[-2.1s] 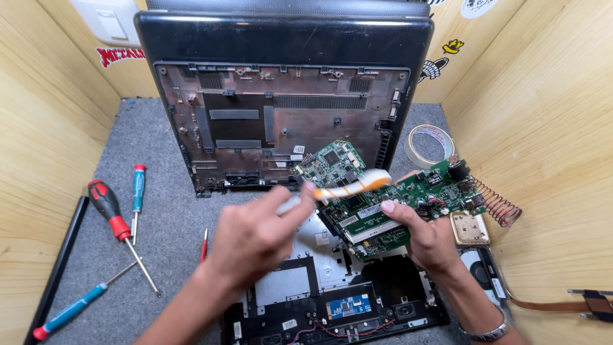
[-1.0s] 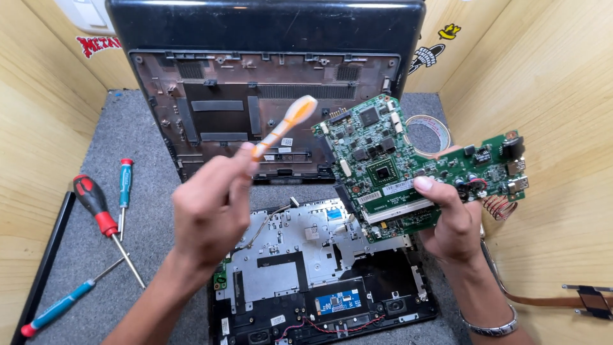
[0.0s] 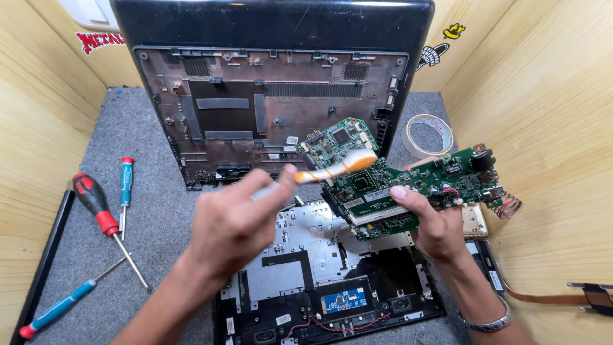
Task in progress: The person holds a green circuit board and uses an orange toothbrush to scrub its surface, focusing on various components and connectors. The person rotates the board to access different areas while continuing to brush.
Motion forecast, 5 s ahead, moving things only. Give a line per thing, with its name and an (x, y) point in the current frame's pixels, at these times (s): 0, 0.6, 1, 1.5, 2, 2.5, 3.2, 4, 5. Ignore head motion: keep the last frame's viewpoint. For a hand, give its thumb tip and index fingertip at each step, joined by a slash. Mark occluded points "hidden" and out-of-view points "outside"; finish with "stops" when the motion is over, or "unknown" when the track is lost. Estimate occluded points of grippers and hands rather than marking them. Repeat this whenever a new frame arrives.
green circuit board: (388, 180) (395, 175) (393, 173) (409, 164) (403, 167) (407, 163) (418, 158) (413, 162) (406, 167)
orange and white toothbrush: (308, 176) (302, 170) (315, 179) (317, 185) (313, 179) (308, 175) (313, 178) (299, 168) (298, 165)
left hand: (272, 184)/(295, 169) (277, 182)/(290, 166) (273, 191)/(302, 172) (284, 190)/(302, 180) (281, 189)/(301, 172) (272, 185)/(297, 169) (274, 189)/(300, 171) (278, 180)/(288, 166) (272, 179)/(290, 174)
right hand: (396, 192)/(405, 188) (405, 181)/(408, 145) (390, 179)/(399, 150) (412, 171)/(415, 149) (406, 171)/(407, 143) (407, 168)/(405, 146) (421, 164)/(421, 141) (417, 167)/(417, 146) (406, 177)/(421, 153)

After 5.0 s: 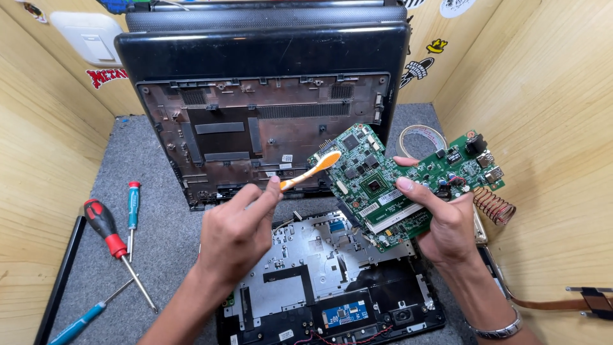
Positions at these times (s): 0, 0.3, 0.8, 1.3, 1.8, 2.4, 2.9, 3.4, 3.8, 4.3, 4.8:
green circuit board: (397, 178) (385, 189) (394, 181) (382, 196) (381, 193) (375, 195) (373, 194) (374, 199) (373, 197) (378, 191) (379, 189)
orange and white toothbrush: (291, 182) (304, 189) (288, 182) (283, 179) (291, 185) (308, 200) (304, 197) (305, 194) (296, 190) (293, 184) (292, 184)
left hand: (267, 197)/(285, 191) (274, 206)/(294, 198) (265, 197)/(280, 193) (258, 200)/(273, 190) (269, 198)/(277, 182) (282, 216)/(294, 200) (276, 211)/(289, 196) (277, 209)/(288, 194) (271, 204)/(281, 189) (269, 200)/(278, 186) (274, 201)/(280, 189)
right hand: (397, 188)/(410, 164) (388, 198)/(402, 172) (392, 191)/(405, 165) (383, 202)/(389, 181) (382, 199)/(384, 181) (376, 199)/(375, 179) (375, 198)/(375, 187) (375, 208)/(377, 201) (375, 202)/(375, 184) (379, 196)/(380, 176) (381, 196)/(382, 176)

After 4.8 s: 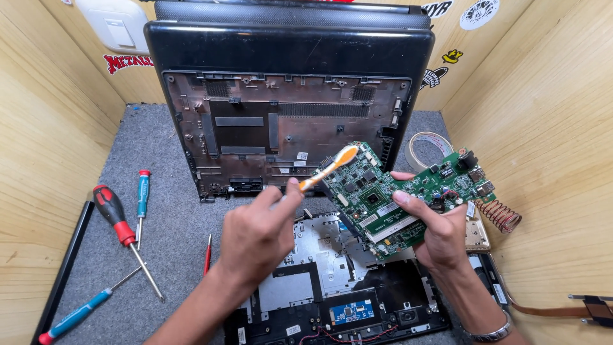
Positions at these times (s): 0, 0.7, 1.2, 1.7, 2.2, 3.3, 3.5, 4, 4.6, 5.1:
green circuit board: (395, 191) (384, 198) (387, 204) (376, 226) (375, 223) (382, 203) (381, 202) (378, 200) (381, 195) (387, 192)
orange and white toothbrush: (310, 181) (306, 180) (255, 149) (312, 203) (312, 202) (317, 189) (314, 182) (312, 178) (316, 189) (327, 192)
left hand: (292, 197)/(298, 185) (278, 201)/(297, 185) (246, 168)/(256, 159) (318, 226)/(333, 194) (315, 220)/(331, 189) (297, 205)/(308, 185) (290, 199)/(301, 183) (287, 194)/(299, 177) (296, 206)/(308, 179) (303, 212)/(316, 188)
right hand: (397, 198)/(397, 178) (386, 206)/(395, 186) (389, 208)/(393, 189) (369, 227)/(367, 204) (368, 225)/(368, 205) (380, 209)/(380, 201) (381, 206)/(379, 200) (376, 206)/(377, 198) (380, 202)/(378, 196) (386, 197)/(386, 185)

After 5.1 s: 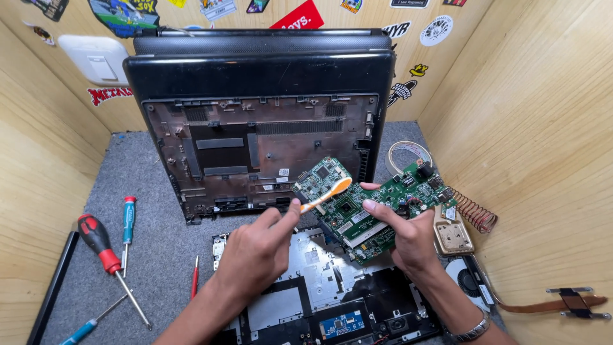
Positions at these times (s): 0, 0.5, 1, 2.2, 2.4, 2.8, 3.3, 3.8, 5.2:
green circuit board: (367, 201) (367, 205) (360, 208) (385, 188) (392, 189) (400, 186) (399, 185) (400, 184) (405, 178)
orange and white toothbrush: (309, 205) (310, 205) (307, 204) (298, 195) (294, 192) (329, 229) (299, 197) (313, 210) (336, 239)
left hand: (287, 226)/(298, 202) (287, 226)/(298, 203) (282, 225)/(297, 202) (281, 217)/(290, 196) (275, 214)/(284, 190) (298, 246)/(317, 226) (279, 218)/(289, 195) (287, 229)/(305, 207) (300, 256)/(323, 235)
right hand: (365, 206)/(365, 194) (366, 209)/(366, 195) (357, 212)/(359, 200) (386, 193)/(389, 177) (392, 192)/(393, 172) (400, 189)/(401, 169) (401, 188)/(401, 169) (401, 187)/(403, 168) (406, 182)/(408, 173)

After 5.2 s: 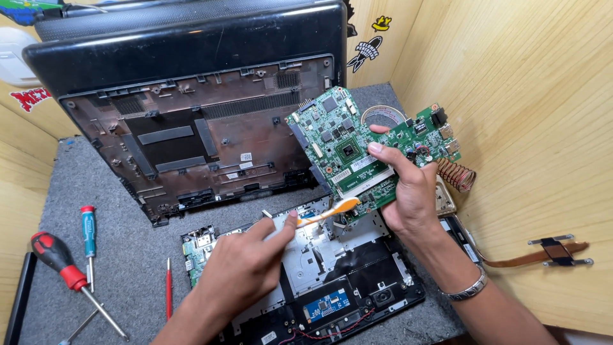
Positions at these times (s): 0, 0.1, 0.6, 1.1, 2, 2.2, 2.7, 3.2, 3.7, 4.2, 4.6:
green circuit board: (370, 146) (372, 144) (377, 141) (365, 146) (356, 155) (357, 154) (363, 151) (355, 155) (369, 146) (365, 152) (374, 145)
orange and white toothbrush: (308, 220) (310, 222) (302, 220) (299, 215) (320, 250) (322, 251) (312, 233) (307, 225) (283, 210) (290, 212) (278, 223)
left hand: (273, 244)/(294, 219) (274, 248)/(295, 221) (268, 241)/(289, 215) (267, 238)/(286, 212) (300, 260)/(324, 225) (303, 261)/(325, 224) (290, 246)/(296, 232) (286, 244)/(296, 230) (259, 227)/(270, 215) (271, 229)/(284, 218) (275, 234)/(269, 232)
right hand: (370, 150)/(373, 140) (374, 148)/(377, 130) (380, 143)/(384, 121) (371, 150)/(375, 128) (359, 158)/(365, 135) (362, 158)/(366, 136) (367, 153)/(373, 133) (359, 158)/(364, 138) (374, 149)/(388, 136) (371, 154)/(378, 140) (384, 147)/(385, 130)

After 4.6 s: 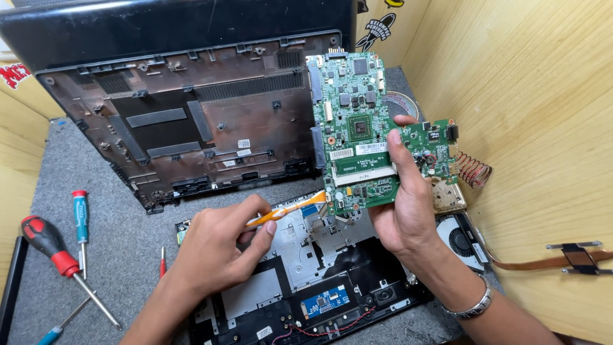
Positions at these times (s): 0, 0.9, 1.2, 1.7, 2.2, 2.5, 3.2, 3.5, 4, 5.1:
green circuit board: (383, 134) (370, 144) (370, 144) (301, 163) (253, 168) (302, 202) (360, 146) (366, 143) (365, 150) (364, 150)
orange and white toothbrush: (276, 215) (297, 221) (242, 165) (193, 214) (78, 184) (178, 185) (253, 174) (286, 199) (303, 214) (295, 206)
left hand: (272, 227)/(267, 224) (261, 227)/(272, 225) (230, 185)/(232, 185) (254, 211)/(231, 221) (156, 175)/(134, 196) (229, 195)/(213, 209) (241, 198)/(246, 176) (254, 217)/(269, 197) (272, 229)/(285, 214) (262, 223)/(277, 210)
right hand: (394, 137)/(396, 118) (377, 143)/(384, 126) (377, 142)/(385, 126) (315, 196)/(322, 141) (323, 204)/(308, 192) (317, 215)/(351, 212) (354, 159)/(382, 150) (360, 158)/(402, 163) (356, 163)/(403, 171) (353, 164)/(402, 176)

